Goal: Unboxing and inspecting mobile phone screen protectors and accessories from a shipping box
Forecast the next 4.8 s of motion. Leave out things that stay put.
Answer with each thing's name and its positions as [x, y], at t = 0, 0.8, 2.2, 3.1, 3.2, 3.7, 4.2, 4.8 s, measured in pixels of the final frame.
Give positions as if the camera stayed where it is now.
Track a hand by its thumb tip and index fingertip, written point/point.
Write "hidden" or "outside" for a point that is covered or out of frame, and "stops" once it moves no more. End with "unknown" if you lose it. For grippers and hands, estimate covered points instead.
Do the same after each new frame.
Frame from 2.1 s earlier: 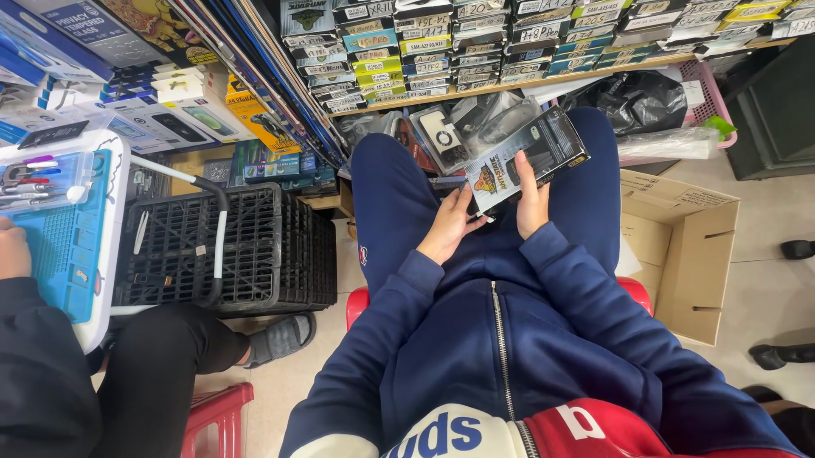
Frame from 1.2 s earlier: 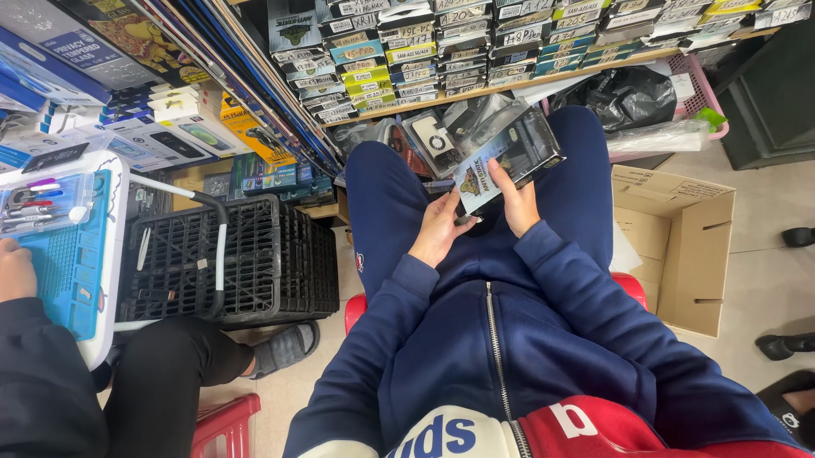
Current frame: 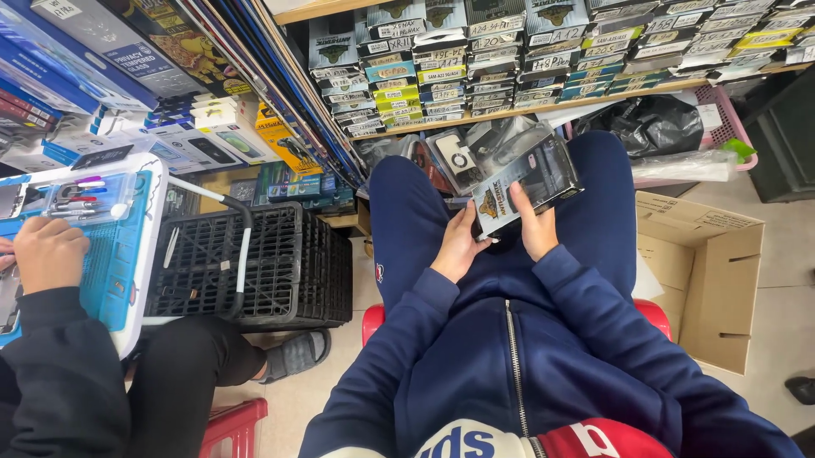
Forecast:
black and silver screen protector box: [526, 186] [560, 168] [669, 259] stops
stack of white protector sleeves: hidden [490, 205] [524, 253] [470, 222] [474, 229] [478, 228] [477, 226] [484, 222]
single white protector sleeve: hidden hidden [530, 249] [478, 220] [485, 222] [508, 239] [517, 236] [520, 213]
black screen protector with gold logo: hidden hidden hidden hidden hidden [505, 192] [508, 188] [536, 166]
left hand: [474, 198]/[486, 204] [473, 194]/[473, 196] [499, 225]/[492, 221] [463, 188]/[472, 194] [473, 192]/[482, 200] [499, 199]/[492, 209] [497, 206]/[488, 199] [486, 212]/[456, 176]
right hand: [508, 188]/[520, 170] [551, 164]/[561, 149] [725, 272]/[706, 283] [489, 213]/[490, 213] [487, 215]/[494, 218] [508, 201]/[516, 192] [518, 193]/[524, 178] [552, 177]/[555, 170]

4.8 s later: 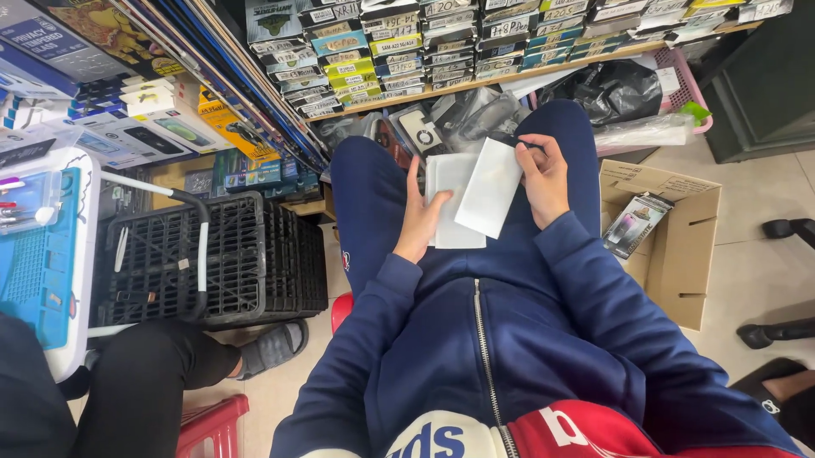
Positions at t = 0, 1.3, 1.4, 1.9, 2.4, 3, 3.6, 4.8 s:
stack of white protector sleeves: [452, 201] [464, 216] [465, 208] [461, 210] [456, 207] [460, 210] [460, 210] [456, 206]
single white protector sleeve: [489, 188] [475, 209] [469, 203] [465, 206] [459, 203] [463, 207] [463, 208] [456, 203]
black screen protector with gold logo: [503, 139] [528, 132] [539, 129] [485, 161] [475, 153] [484, 162] [484, 165] [472, 158]
left hand: [454, 191]/[420, 154] [474, 197]/[473, 207] [465, 192]/[468, 195] [460, 185]/[464, 184] [451, 180]/[457, 179] [456, 186]/[463, 185] [457, 185]/[465, 183] [449, 179]/[455, 177]
right hand: [520, 149]/[522, 141] [544, 132]/[543, 148] [554, 127]/[549, 142] [502, 151]/[526, 108] [483, 160]/[472, 143] [482, 166]/[473, 146] [505, 150]/[515, 118] [491, 155]/[484, 136]

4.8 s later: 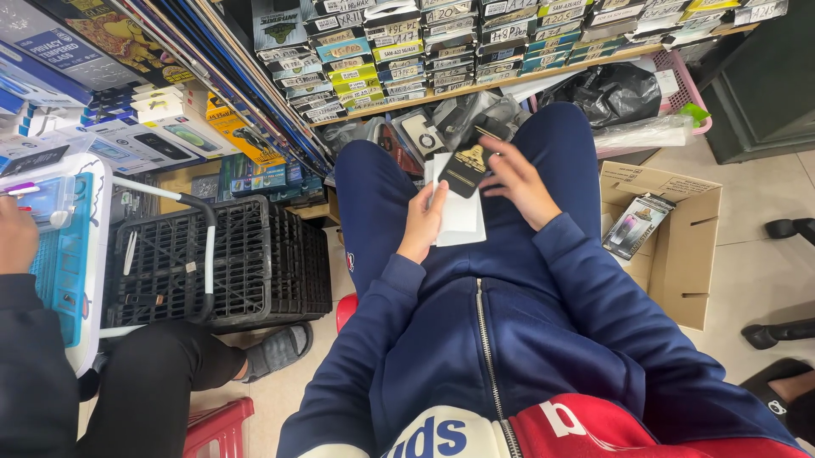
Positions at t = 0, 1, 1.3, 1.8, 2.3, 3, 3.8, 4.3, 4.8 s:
right hand: [491, 156]/[484, 138] [461, 202]/[445, 180] [500, 154]/[508, 122] [494, 154]/[500, 126] [462, 192]/[449, 192] [465, 191]/[452, 192] [464, 196]/[451, 192] [468, 182]/[461, 157] [493, 158]/[506, 123]

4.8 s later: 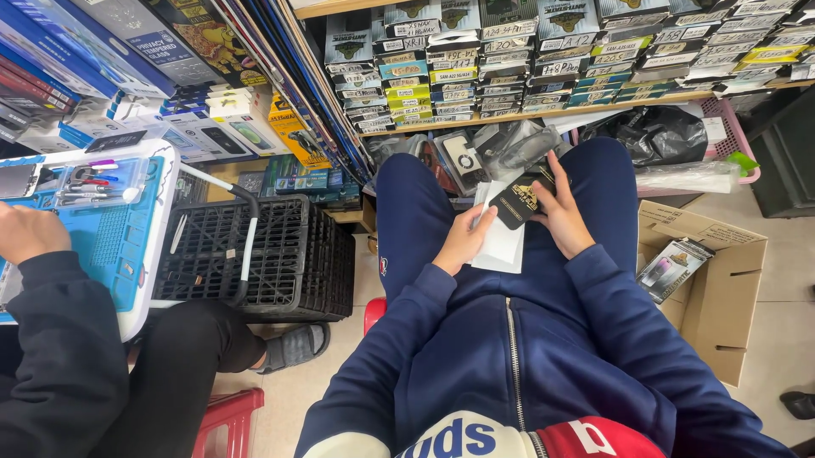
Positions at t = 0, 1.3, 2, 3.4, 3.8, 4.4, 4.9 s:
black screen protector with gold logo: [526, 192] [519, 187] [514, 180] [523, 187] [514, 183] [507, 177] [514, 179]
left hand: [500, 210]/[503, 204] [494, 203]/[496, 199] [490, 198]/[492, 196] [496, 206]/[500, 201] [488, 201]/[491, 197] stops
right hand: [536, 183]/[552, 151] [538, 181]/[551, 152] [540, 178]/[526, 167] [523, 189]/[516, 167] [494, 217]/[482, 201] [507, 202]/[495, 184] [541, 176]/[541, 156]

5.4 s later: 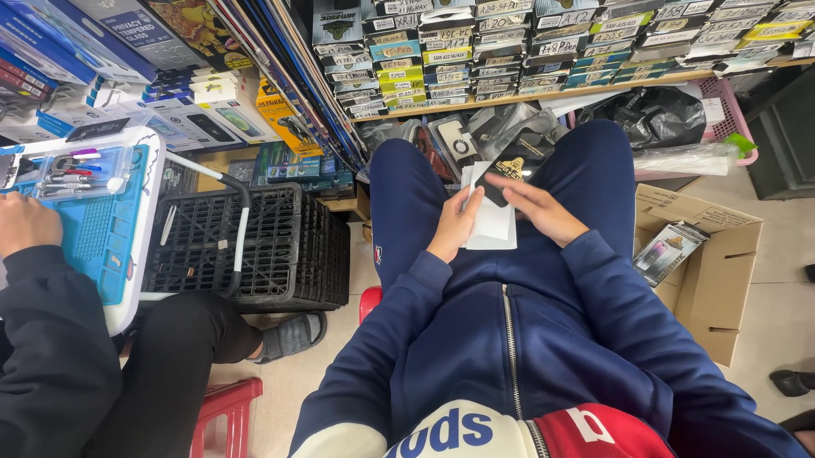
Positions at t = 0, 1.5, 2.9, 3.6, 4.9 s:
black screen protector with gold logo: [514, 167] [513, 169] [514, 168] [516, 178] [511, 184]
right hand: [501, 190]/[487, 176] [529, 168]/[543, 136] [523, 171]/[521, 147] [521, 176]/[527, 146] [524, 174]/[526, 172]

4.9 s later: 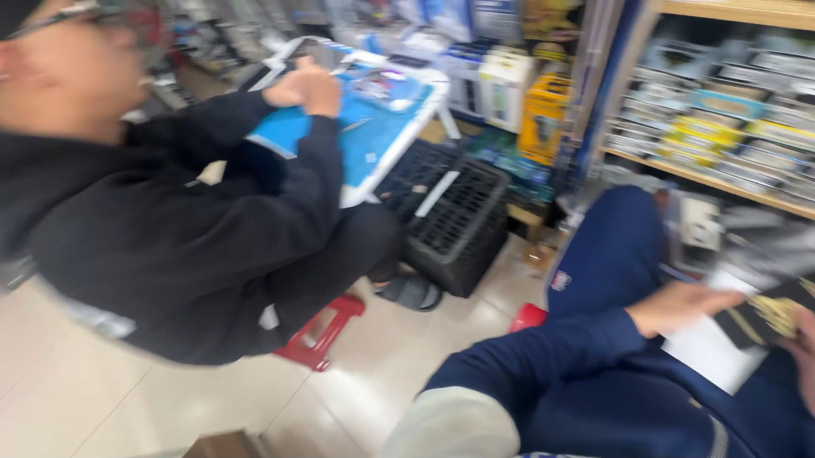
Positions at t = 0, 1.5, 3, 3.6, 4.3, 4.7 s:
stack of white protector sleeves: [716, 337] [733, 332] [739, 332] [751, 344] stops
single white protector sleeve: [716, 337] [733, 348] outside outside outside outside
black screen protector with gold logo: [772, 314] outside hidden hidden hidden hidden
left hand: [739, 299]/[731, 302] [782, 323]/[767, 326] [754, 318]/[755, 323] [763, 345]/[775, 340] stops
right hand: [794, 315]/[798, 314] outside outside outside outside outside

